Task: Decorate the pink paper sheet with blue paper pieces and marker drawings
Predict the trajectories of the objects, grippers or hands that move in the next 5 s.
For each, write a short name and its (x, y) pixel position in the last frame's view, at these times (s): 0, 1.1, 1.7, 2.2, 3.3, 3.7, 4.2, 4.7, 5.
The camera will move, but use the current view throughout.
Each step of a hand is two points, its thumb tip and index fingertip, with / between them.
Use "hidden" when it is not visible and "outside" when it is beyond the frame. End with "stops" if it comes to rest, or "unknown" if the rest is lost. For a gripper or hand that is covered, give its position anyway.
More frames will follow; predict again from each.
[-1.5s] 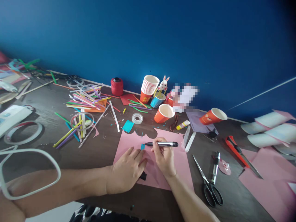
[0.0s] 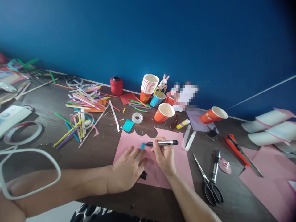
black marker cap: (143, 175) (144, 175) (143, 175) (144, 175) (144, 175) (143, 176) (143, 175) (144, 176) (137, 150)
left hand: (142, 170)/(147, 158) (141, 170)/(146, 158) (141, 170)/(146, 158) (141, 170)/(146, 158) (142, 171)/(146, 158) (141, 170)/(146, 158) (141, 170)/(146, 158) (141, 169)/(146, 162) (135, 150)/(140, 148)

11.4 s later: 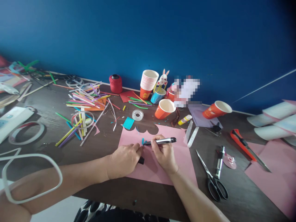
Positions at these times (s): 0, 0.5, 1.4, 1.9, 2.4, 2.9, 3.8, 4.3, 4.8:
black and silver marker: (160, 142) (160, 142) (161, 141) (161, 141) (161, 141) (162, 140) (163, 140) (167, 146) (167, 149)
right hand: (153, 141)/(151, 142) (153, 140)/(152, 142) (154, 140)/(153, 141) (154, 140)/(153, 141) (154, 140)/(153, 141) (155, 139)/(154, 140) (156, 139)/(155, 138) (158, 139)/(156, 133) (156, 141)/(155, 134)

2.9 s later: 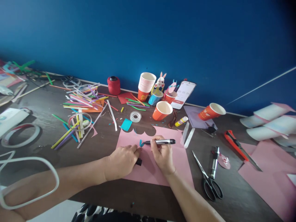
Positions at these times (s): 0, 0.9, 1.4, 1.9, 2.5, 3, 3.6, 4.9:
black and silver marker: (159, 142) (160, 142) (164, 147) (164, 151) (163, 150) (163, 143) (160, 142) (160, 143)
black marker cap: (139, 162) (138, 158) (138, 162) (138, 165) (140, 169) (141, 162) stops
small blue paper strip: (141, 142) (141, 142) (139, 145) (139, 148) (144, 150) (144, 146) stops
right hand: (153, 141)/(152, 142) (153, 141)/(152, 140) (155, 141)/(153, 135) (154, 143)/(152, 136) (153, 142)/(151, 136) (157, 140)/(153, 141) (154, 141)/(151, 142) (153, 141)/(151, 144)

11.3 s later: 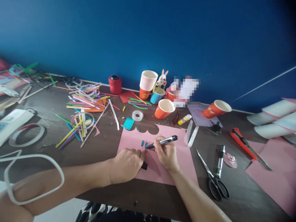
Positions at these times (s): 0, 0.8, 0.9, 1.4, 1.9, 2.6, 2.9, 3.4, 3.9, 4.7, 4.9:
black and silver marker: (162, 142) (162, 142) (163, 141) (164, 141) (164, 141) (163, 141) (164, 141) (164, 140) (164, 140) (166, 141) (172, 142)
right hand: (155, 141)/(155, 146) (156, 141)/(155, 146) (156, 140)/(155, 145) (157, 140)/(155, 145) (157, 140)/(156, 145) (157, 139)/(155, 144) (157, 139)/(156, 144) (158, 138)/(156, 141) (157, 138)/(156, 141) (159, 138)/(157, 143) (166, 138)/(162, 142)

